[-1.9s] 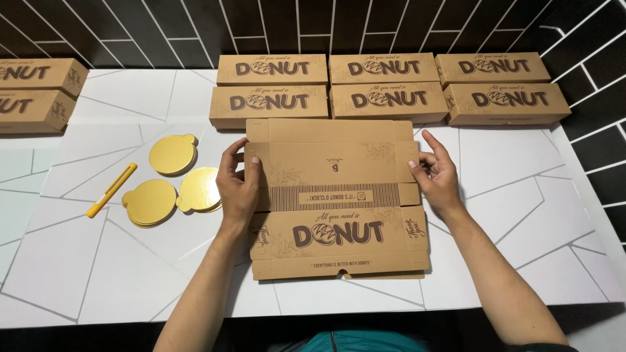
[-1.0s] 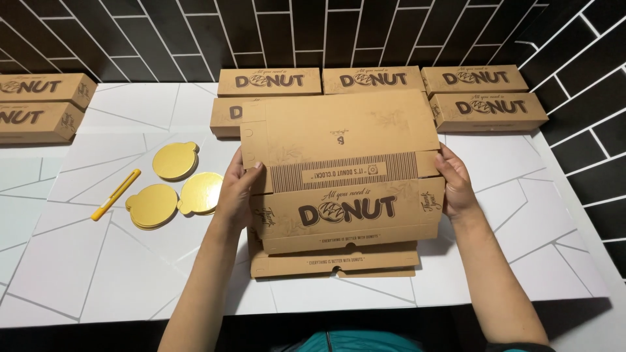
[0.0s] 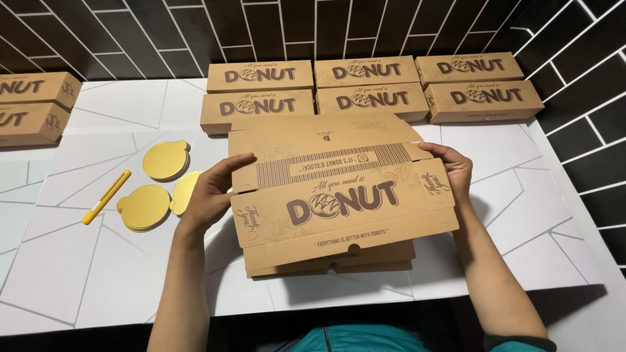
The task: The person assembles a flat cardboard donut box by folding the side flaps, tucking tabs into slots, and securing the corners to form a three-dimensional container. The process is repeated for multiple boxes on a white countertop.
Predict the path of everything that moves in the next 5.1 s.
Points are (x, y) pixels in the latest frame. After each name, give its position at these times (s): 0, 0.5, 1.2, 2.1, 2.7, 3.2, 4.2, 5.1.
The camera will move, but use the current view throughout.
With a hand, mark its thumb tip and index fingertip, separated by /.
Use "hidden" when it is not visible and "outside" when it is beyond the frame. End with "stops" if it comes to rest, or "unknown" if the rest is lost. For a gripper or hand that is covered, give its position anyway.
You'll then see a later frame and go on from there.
flat brown cardboard donut box: (337, 181) (332, 184) (337, 181) (333, 165) (331, 160) (331, 161) (328, 198) (328, 200)
left hand: (250, 197)/(247, 155) (246, 172)/(253, 159) (246, 175)/(243, 176) (238, 168)/(239, 168) (240, 171)/(243, 168) (244, 170)/(245, 163) (257, 191)/(247, 193) (256, 158)/(258, 128)
right hand: (418, 166)/(424, 144) (410, 167)/(419, 152) (427, 168)/(425, 157) (427, 160)/(429, 161) (435, 159)/(436, 154) (425, 160)/(426, 150) (403, 174)/(403, 179) (380, 146)/(378, 122)

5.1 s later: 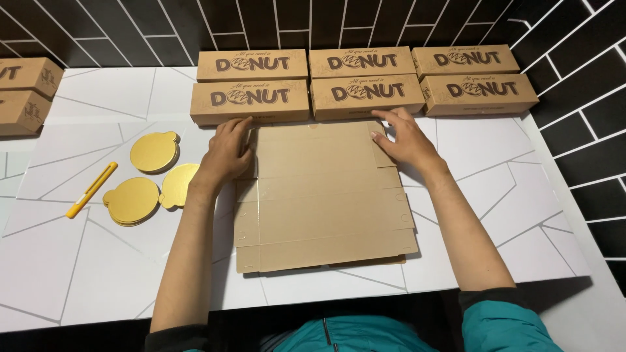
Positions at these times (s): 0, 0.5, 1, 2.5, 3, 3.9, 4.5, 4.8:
left hand: (249, 150)/(251, 119) (251, 148)/(255, 124) (251, 144)/(257, 129) (259, 141)/(266, 144) (269, 158)/(277, 143) (295, 171)/(300, 141) (295, 173)/(315, 140) (294, 173)/(300, 141)
right hand: (376, 138)/(373, 114) (369, 138)/(369, 118) (367, 134)/(363, 117) (369, 141)/(363, 136) (367, 149)/(359, 144) (338, 159)/(337, 141) (328, 170)/(311, 145) (332, 164)/(318, 143)

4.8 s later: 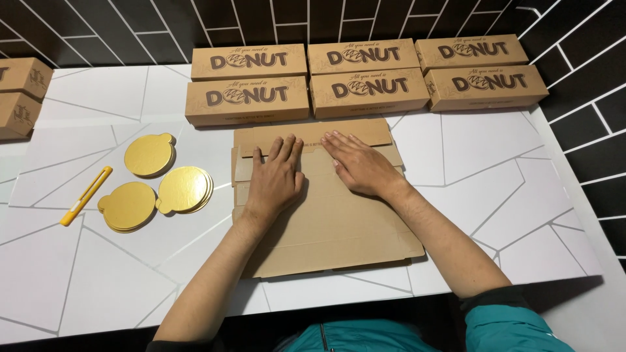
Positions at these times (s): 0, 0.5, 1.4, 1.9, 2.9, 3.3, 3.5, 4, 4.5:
flat brown cardboard donut box: (326, 202) (325, 202) (323, 195) (322, 191) (322, 187) (322, 184) (322, 186) stops
left hand: (295, 174)/(300, 140) (275, 169)/(262, 139) (266, 157)/(252, 131) (257, 149)/(248, 131) (258, 166)/(256, 148) (256, 154)/(253, 143) (257, 164)/(255, 153) (249, 173)/(261, 160) (264, 169)/(272, 160)
right hand: (334, 164)/(320, 142) (356, 157)/(350, 137) (377, 137)/(372, 128) (384, 145)/(391, 104) (373, 162)/(372, 144) (378, 152)/(379, 133) (378, 158)/(374, 142) (383, 165)/(375, 151) (391, 159)/(370, 156)

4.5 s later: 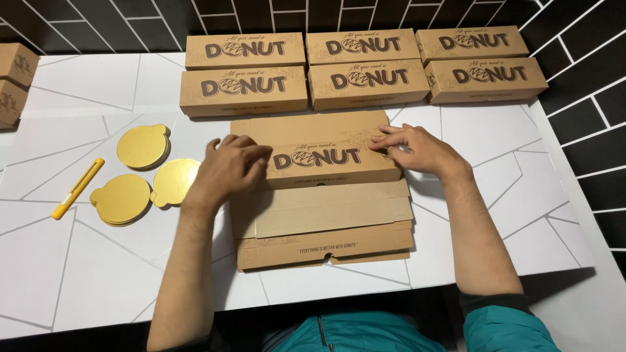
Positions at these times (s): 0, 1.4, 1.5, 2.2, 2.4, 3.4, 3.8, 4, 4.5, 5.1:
flat brown cardboard donut box: (320, 184) (317, 185) (317, 184) (322, 184) (321, 182) (318, 169) (319, 173) (318, 174) (317, 176) (317, 182)
left hand: (263, 161)/(270, 153) (277, 169)/(273, 149) (268, 167)/(261, 150) (279, 169)/(261, 140) (281, 207)/(264, 139) (241, 149)/(236, 136) (250, 157)/(233, 119) (252, 159)/(236, 118) (249, 156)/(252, 143) (232, 170)/(252, 157)
right hand: (392, 153)/(371, 149) (347, 170)/(342, 146) (355, 166)/(351, 142) (379, 205)/(379, 132) (380, 183)/(375, 138) (390, 117)/(389, 115) (388, 134)/(382, 126) (389, 133)/(381, 125) (382, 149)/(380, 137) (381, 165)/(377, 153)

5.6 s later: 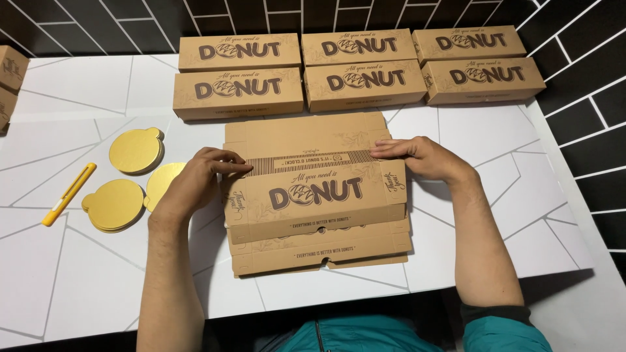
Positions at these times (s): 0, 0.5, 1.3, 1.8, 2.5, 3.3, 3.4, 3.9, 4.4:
flat brown cardboard donut box: (315, 190) (314, 192) (312, 191) (313, 191) (313, 189) (315, 191) (315, 191) (314, 187) (312, 177)
left hand: (225, 175)/(250, 170) (259, 179)/(252, 171) (280, 184)/(278, 157) (295, 194)/(303, 162) (264, 185)/(254, 160) (213, 177)/(241, 153) (206, 183)/(236, 157) (221, 162)/(234, 164) (225, 160)/(226, 159)
right hand: (399, 165)/(373, 156) (412, 162)/(376, 159) (338, 185)/(341, 154) (321, 194)/(307, 158) (363, 172)/(362, 152) (407, 179)/(377, 150) (407, 183)/(379, 150) (392, 174)/(377, 144) (417, 173)/(384, 132)

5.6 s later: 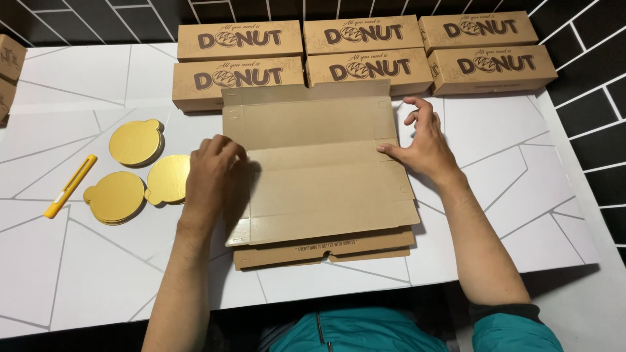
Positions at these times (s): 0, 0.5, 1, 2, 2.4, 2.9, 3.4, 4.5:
left hand: (245, 166)/(240, 157) (221, 191)/(250, 171) (255, 217)/(259, 185) (277, 215)/(278, 213) (275, 211)/(280, 204) (277, 208)/(293, 196) (292, 228)/(299, 215) (269, 248)/(257, 212)
right hand: (381, 150)/(410, 104) (398, 166)/(379, 150) (372, 200)/(375, 152) (344, 211)/(343, 209) (341, 202)/(342, 199) (338, 201)/(325, 190) (329, 221)/(312, 209) (389, 221)/(383, 187)

